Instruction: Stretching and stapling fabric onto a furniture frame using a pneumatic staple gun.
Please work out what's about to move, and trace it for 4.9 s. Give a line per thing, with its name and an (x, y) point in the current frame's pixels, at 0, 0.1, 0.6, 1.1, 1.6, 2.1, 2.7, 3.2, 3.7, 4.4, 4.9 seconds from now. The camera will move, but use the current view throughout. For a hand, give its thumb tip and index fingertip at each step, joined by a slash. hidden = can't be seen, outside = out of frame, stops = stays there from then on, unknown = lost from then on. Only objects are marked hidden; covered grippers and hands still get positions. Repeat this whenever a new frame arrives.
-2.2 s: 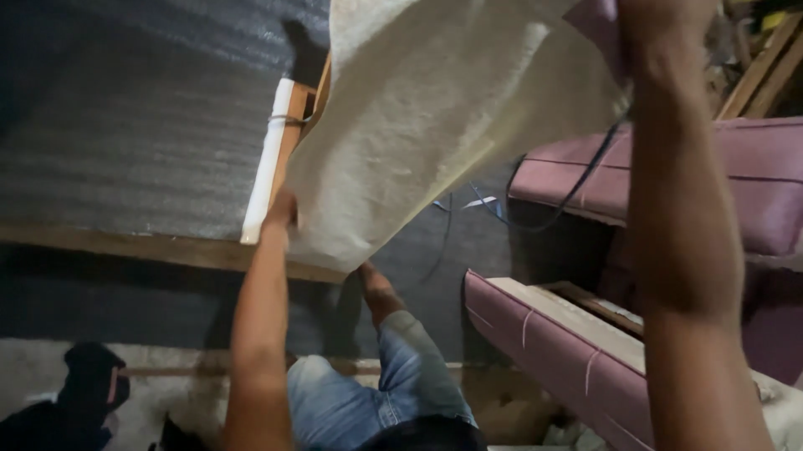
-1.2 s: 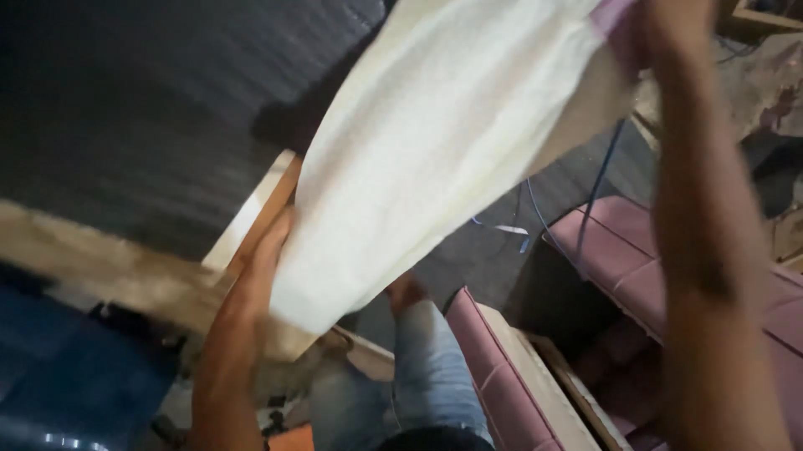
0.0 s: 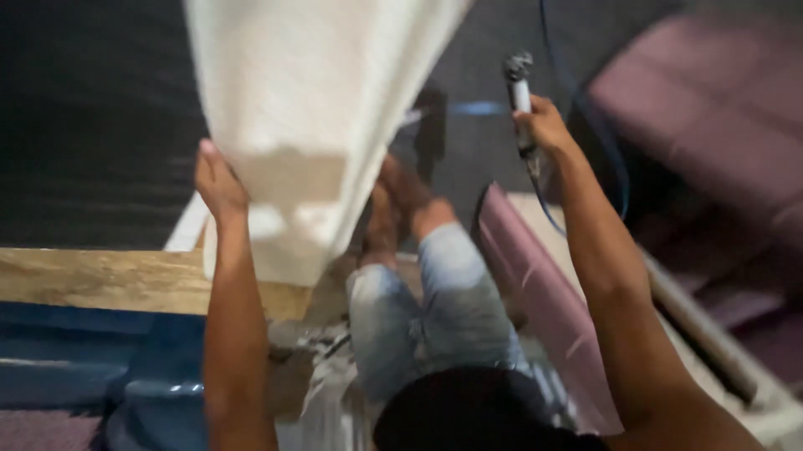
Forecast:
cream and pink fabric cover: (307, 113) (297, 127) (286, 75) (273, 79) (337, 49) (352, 66) outside outside outside outside outside
pneumatic staple gun: (519, 94) (512, 102) outside outside outside outside outside outside outside outside hidden
left hand: (209, 142)/(227, 150) (212, 137)/(219, 139) (224, 155)/(220, 143) (203, 176)/(194, 170) (212, 158)/(222, 175) (208, 185)/(216, 203) outside outside outside outside outside
right hand: (518, 110)/(517, 102) (508, 128)/(509, 116) (486, 30)/(487, 6) (434, 62)/(429, 53) (417, 95)/(406, 95) (407, 137)/(402, 146) outside outside outside (426, 29)/(421, 30) outside

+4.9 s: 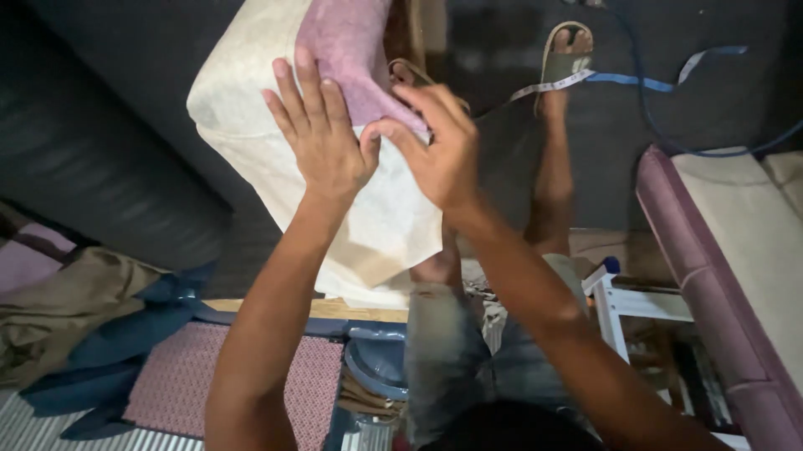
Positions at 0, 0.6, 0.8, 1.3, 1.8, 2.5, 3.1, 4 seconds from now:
cream and pink fabric cover: (339, 144) (338, 132) (328, 136) (332, 112) (337, 62) (346, 23) (322, 22) (332, 46)
pneumatic staple gun: hidden hidden hidden hidden hidden hidden (469, 73) (439, 112)
left hand: (377, 127)/(326, 74) (305, 67)/(301, 37) (344, 19)/(351, 18) (349, 79)/(327, 28) (375, 81)/(312, 29) (364, 79)/(308, 36) (366, 72)/(320, 29) (371, 89)/(321, 35)
right hand: (383, 126)/(404, 86) (366, 138)/(376, 125) (360, 142)/(369, 140) (383, 137)/(395, 119) (378, 90)/(379, 89) outside (461, 78)/(466, 60) (438, 135)/(435, 113)

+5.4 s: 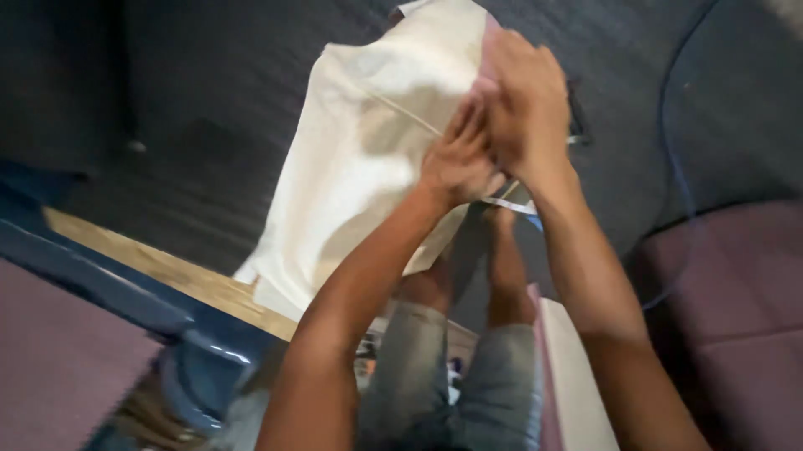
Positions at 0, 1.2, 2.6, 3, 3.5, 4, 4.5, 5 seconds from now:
cream and pink fabric cover: (370, 157) (363, 133) (377, 104) (366, 103) (357, 143) (416, 143) (423, 145) (374, 156)
pneumatic staple gun: (575, 113) (575, 113) (575, 113) (575, 113) (575, 113) (575, 113) (579, 108) outside
left hand: (504, 174)/(510, 124) (342, 106)/(356, 110) (370, 32)/(375, 52) (377, 35)/(375, 66) (376, 30)/(377, 55) (365, 80)/(363, 90) (377, 76)/(376, 90) (388, 33)/(393, 62)
right hand: (494, 73)/(504, 30) (404, 142)/(424, 63) (415, 156)/(404, 88) (384, 62)/outside (359, 39)/outside (563, 148)/(575, 134) (567, 121)/(585, 110) outside

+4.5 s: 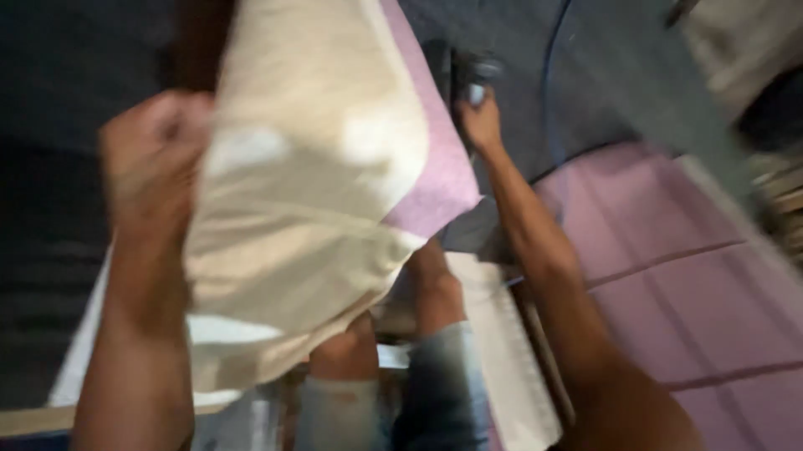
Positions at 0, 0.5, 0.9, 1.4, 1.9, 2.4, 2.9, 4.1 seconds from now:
cream and pink fabric cover: (314, 200) (248, 269) (189, 288) (216, 288) (285, 265) (210, 289) (251, 273) (256, 305)
pneumatic staple gun: (472, 81) outside outside outside (68, 28) (172, 125) (558, 251) (412, 275)
left hand: (208, 107)/(211, 121) (222, 88)/(240, 115) (188, 89)/(220, 108) (188, 78)/(208, 90) (274, 44)/(277, 42) (143, 70)/(167, 81) (241, 369)/(190, 371) (254, 350)/(289, 289)
right hand: (463, 101)/(479, 86) (489, 187)/(511, 161) (192, 121)/(272, 93) (70, 127)/(101, 147) (116, 79)/(141, 58) (60, 66)/(163, 36) (531, 274)/(533, 269) (369, 300)/(371, 278)

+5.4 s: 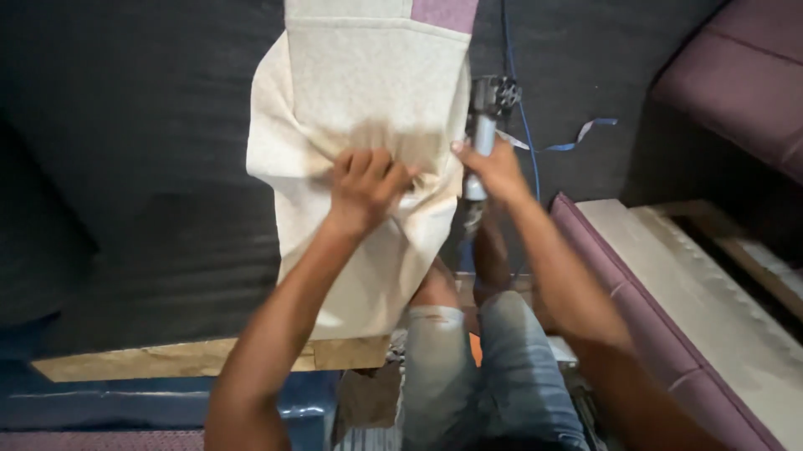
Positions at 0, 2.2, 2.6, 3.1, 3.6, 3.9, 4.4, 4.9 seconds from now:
cream and pink fabric cover: (364, 157) (349, 144) (352, 146) (376, 148) (397, 138) (393, 137) (375, 123) (416, 59)
pneumatic staple gun: (486, 125) hidden (491, 64) stops
left hand: (417, 168)/(395, 178) (410, 160)/(402, 180) (416, 172)/(405, 180) outside (443, 50)/outside (445, 49)/outside (449, 48)/outside (437, 45)/outside
right hand: (456, 148)/(463, 147) outside (347, 70)/outside (358, 178)/(360, 142) (454, 69)/(452, 56) (447, 37)/(435, 54) (426, 50)/(415, 67) (439, 72)/(449, 63)

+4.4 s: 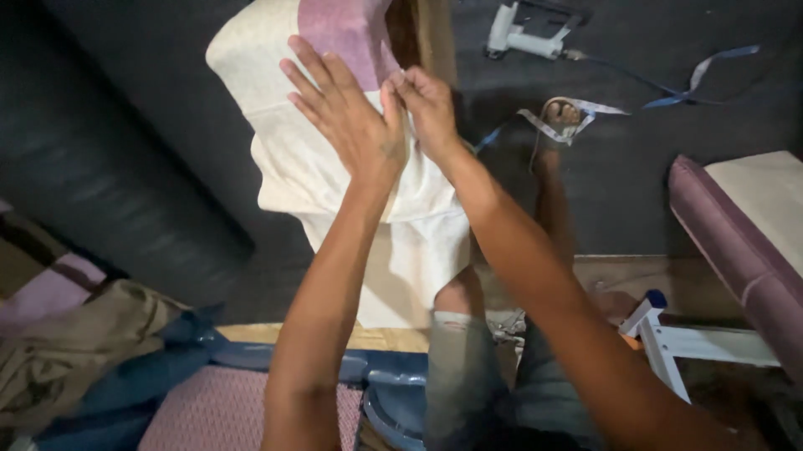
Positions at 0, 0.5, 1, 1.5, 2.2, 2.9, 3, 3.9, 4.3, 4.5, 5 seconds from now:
cream and pink fabric cover: (345, 163) (344, 116) (340, 125) (345, 155) (353, 183) (409, 215) (408, 227) (371, 337) (381, 319) (375, 322) (344, 341)
pneumatic staple gun: (529, 31) (529, 31) (495, 28) (449, 78) (475, 72) (708, 185) (656, 188) (495, 275) (489, 293) (494, 294) (629, 296)
left hand: (391, 83)/(327, 49) (384, 81)/(331, 59) (378, 82)/(333, 62) (382, 82)/(329, 61) (392, 88)/(334, 59) (390, 303)/(373, 313) (385, 301)/(362, 311) (355, 345)/(360, 339) (362, 327)/(363, 329) (355, 330)/(345, 327) (456, 397)/(398, 392)
right hand: (394, 77)/(390, 94) (464, 65)/(475, 52) (495, 56)/(507, 40) (446, 108)/(436, 97) (475, 110)/(473, 99) (688, 213)/(713, 203) (630, 215)/(645, 204) (477, 288)/(480, 279) (469, 298)/(476, 288) (477, 301)/(483, 295) (585, 318)/(593, 304)

